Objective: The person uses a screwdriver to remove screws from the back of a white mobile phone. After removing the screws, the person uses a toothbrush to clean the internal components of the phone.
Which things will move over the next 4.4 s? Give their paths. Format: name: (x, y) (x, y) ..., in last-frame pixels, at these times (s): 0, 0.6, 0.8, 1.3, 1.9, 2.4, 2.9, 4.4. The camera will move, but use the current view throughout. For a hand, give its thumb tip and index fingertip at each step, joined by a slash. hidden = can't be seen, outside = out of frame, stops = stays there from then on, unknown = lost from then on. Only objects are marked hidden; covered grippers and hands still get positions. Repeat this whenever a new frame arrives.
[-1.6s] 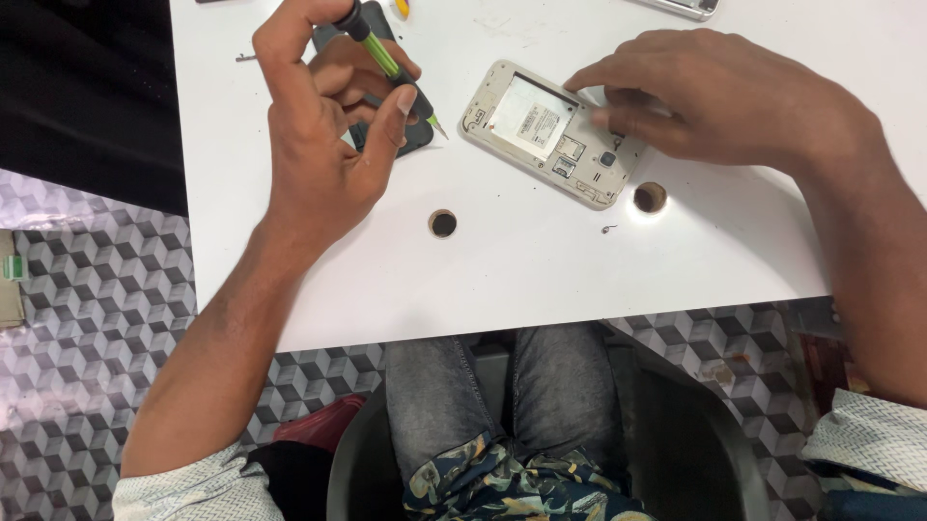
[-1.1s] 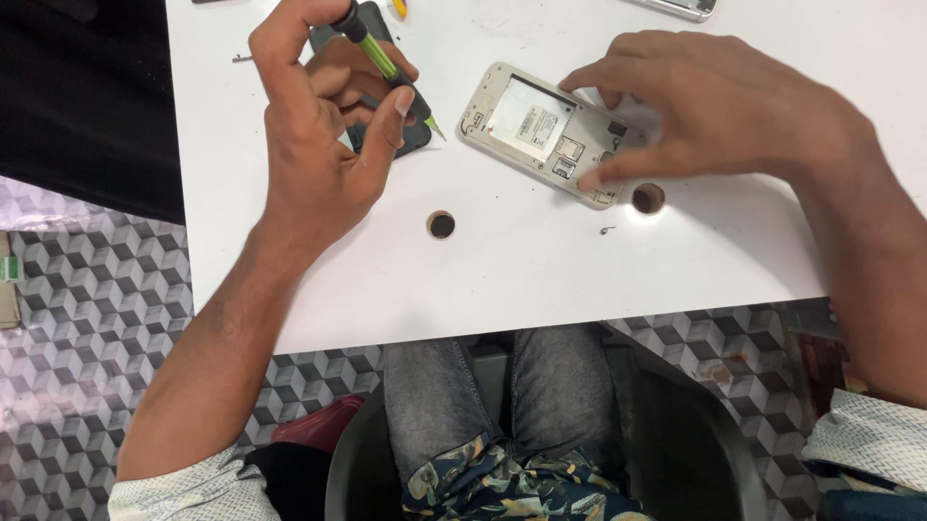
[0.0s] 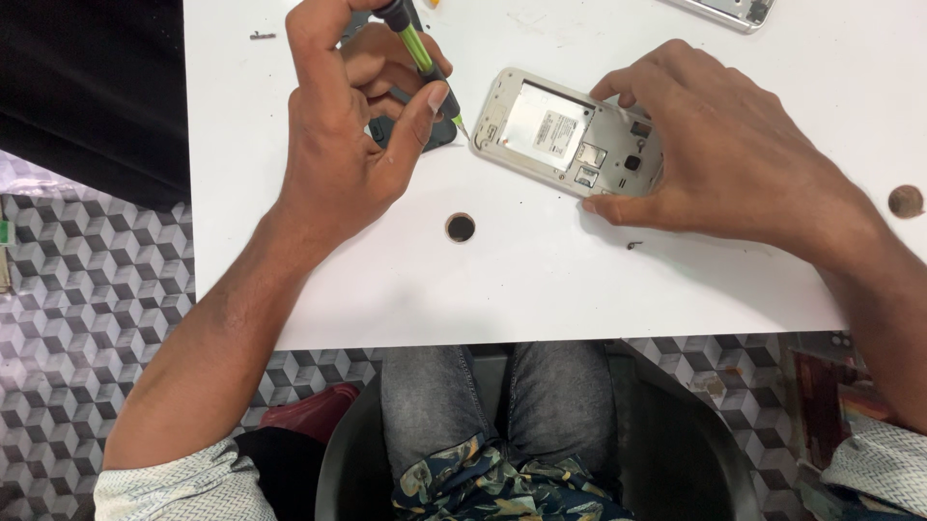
green and black screwdriver: (422, 55) (475, 77) (541, 81) (518, 91) (519, 91) (519, 93) (520, 94) (538, 106)
left hand: (433, 85)/(372, 17) (493, 108)/(440, 25) (545, 112)/(524, 24) (524, 125)/(485, 52) (523, 128)/(490, 57) (524, 131)/(491, 61) (524, 132)/(491, 65) (553, 154)/(524, 77)
right hand: (597, 208)/(618, 94) (588, 204)/(618, 90) (584, 205)/(616, 91) (578, 206)/(611, 89) stops

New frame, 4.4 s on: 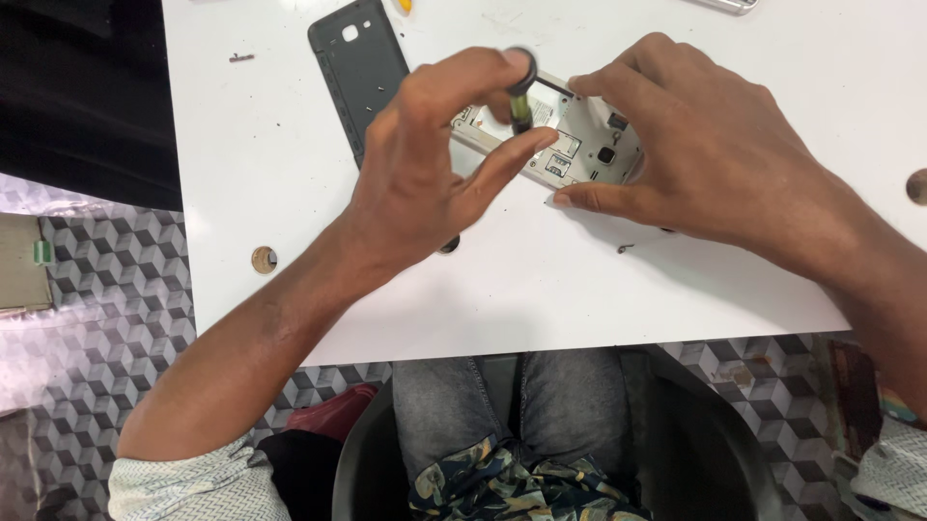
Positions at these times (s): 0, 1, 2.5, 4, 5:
left hand: (538, 154)/(504, 79) (539, 154)/(511, 88) (528, 152)/(494, 75) (524, 150)/(480, 80) (532, 149)/(480, 86)

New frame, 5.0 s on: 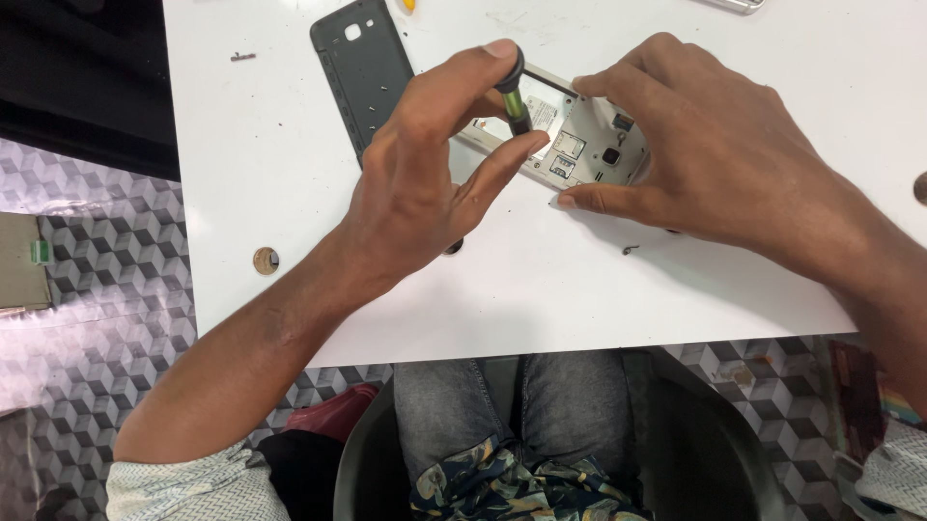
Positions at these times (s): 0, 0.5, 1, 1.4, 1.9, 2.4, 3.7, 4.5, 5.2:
green and black screwdriver: (514, 103) (512, 102) (512, 102) (512, 100) (514, 105) (505, 96) (500, 85) stops
left hand: (539, 147)/(491, 83) (539, 145)/(485, 84) (539, 146)/(488, 84) (533, 143)/(488, 81) (536, 145)/(488, 73) (531, 141)/(477, 71) (533, 129)/(462, 56) stops

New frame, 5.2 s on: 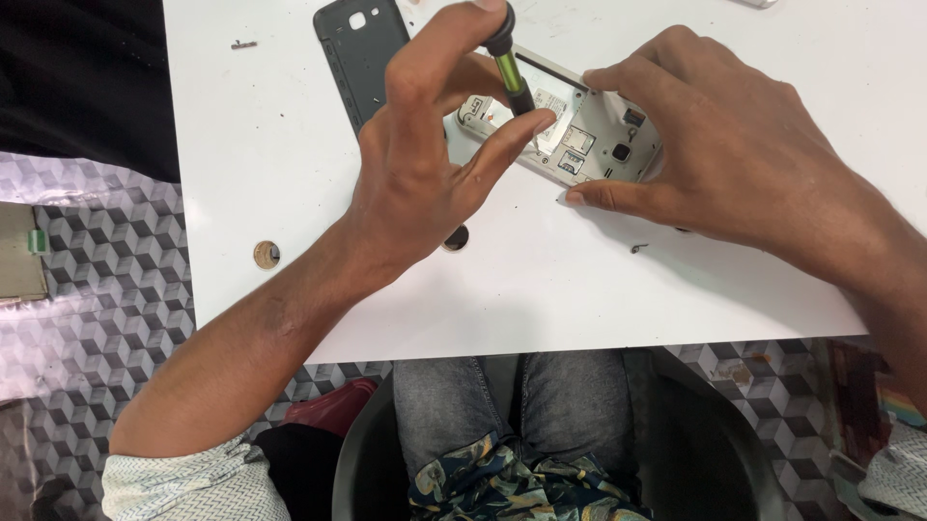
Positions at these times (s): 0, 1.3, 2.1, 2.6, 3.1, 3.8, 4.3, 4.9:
green and black screwdriver: (510, 72) (525, 97) (548, 106) (535, 102) (529, 97) (546, 93) (524, 94) (525, 93)
left hand: (539, 118)/(478, 42) (545, 143)/(505, 83) (556, 150)/(530, 94) (552, 148)/(521, 86) (553, 147)/(509, 87) (554, 153)/(519, 85) (545, 144)/(502, 83) (549, 144)/(505, 77)

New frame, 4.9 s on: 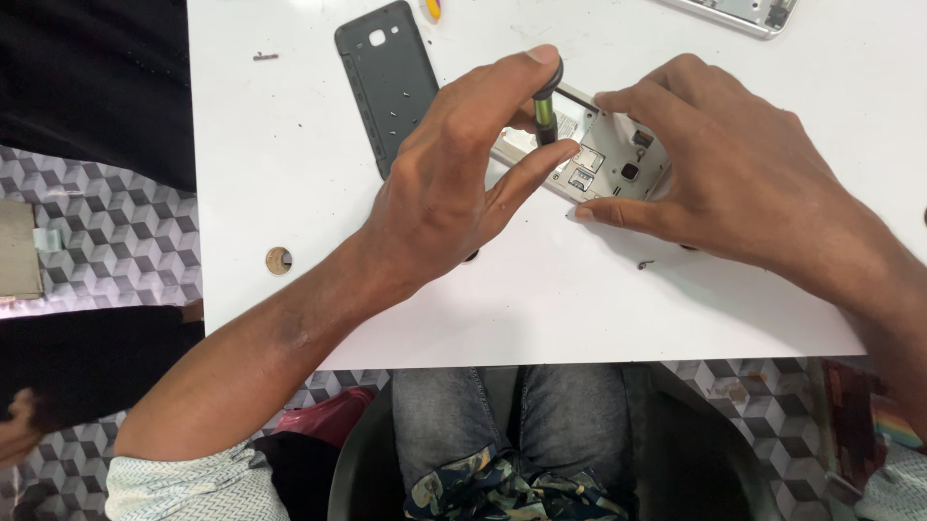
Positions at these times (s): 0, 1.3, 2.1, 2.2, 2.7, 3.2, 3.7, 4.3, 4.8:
green and black screwdriver: (545, 111) (501, 61) (512, 68) (517, 72) (519, 77) (529, 80) (536, 87) (573, 129) (567, 108)
white phone without back cover: (578, 139) (578, 142) (575, 143) (575, 143) (572, 143) (572, 141) (575, 141) (590, 140) (620, 147)
left hand: (564, 160)/(530, 96) (524, 86)/outside (539, 104)/(462, 9) (539, 111)/(467, 20) (538, 120)/(475, 35) (546, 132)/(495, 53) (553, 143)/(511, 63) (583, 174)/(566, 110) (581, 165)/(565, 80)

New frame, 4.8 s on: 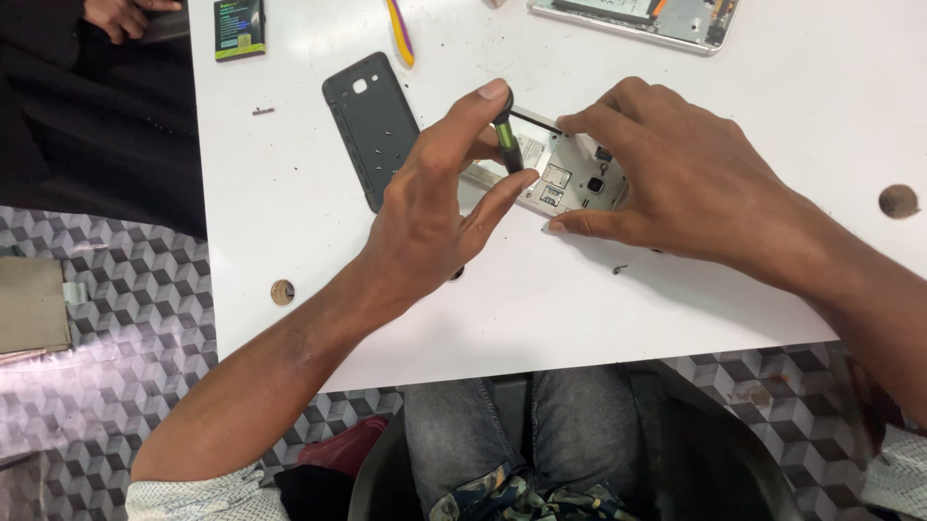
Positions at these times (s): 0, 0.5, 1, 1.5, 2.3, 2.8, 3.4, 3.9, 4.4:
green and black screwdriver: (505, 136) (507, 136) (372, 64) (341, 50) (331, 68) (350, 77) (367, 79) (358, 104) (361, 133)
white phone without back cover: (547, 164) (550, 163) (541, 167) (531, 173) (517, 197) stops
left hand: (531, 184)/(491, 112) (529, 185)/(489, 118) (435, 110)/(323, 39) (377, 89)/(306, 4) (352, 75)/(305, 9) (377, 97)/(368, 88) (404, 96)/(378, 60) (402, 115)/(282, 77) (406, 139)/(303, 118)
right hand: (560, 235)/(580, 126) (562, 231)/(581, 123) (569, 228)/(588, 126) (569, 228)/(598, 124) (628, 103)/(630, 66) (637, 58)/(640, 39) (615, 87)/outside unknown

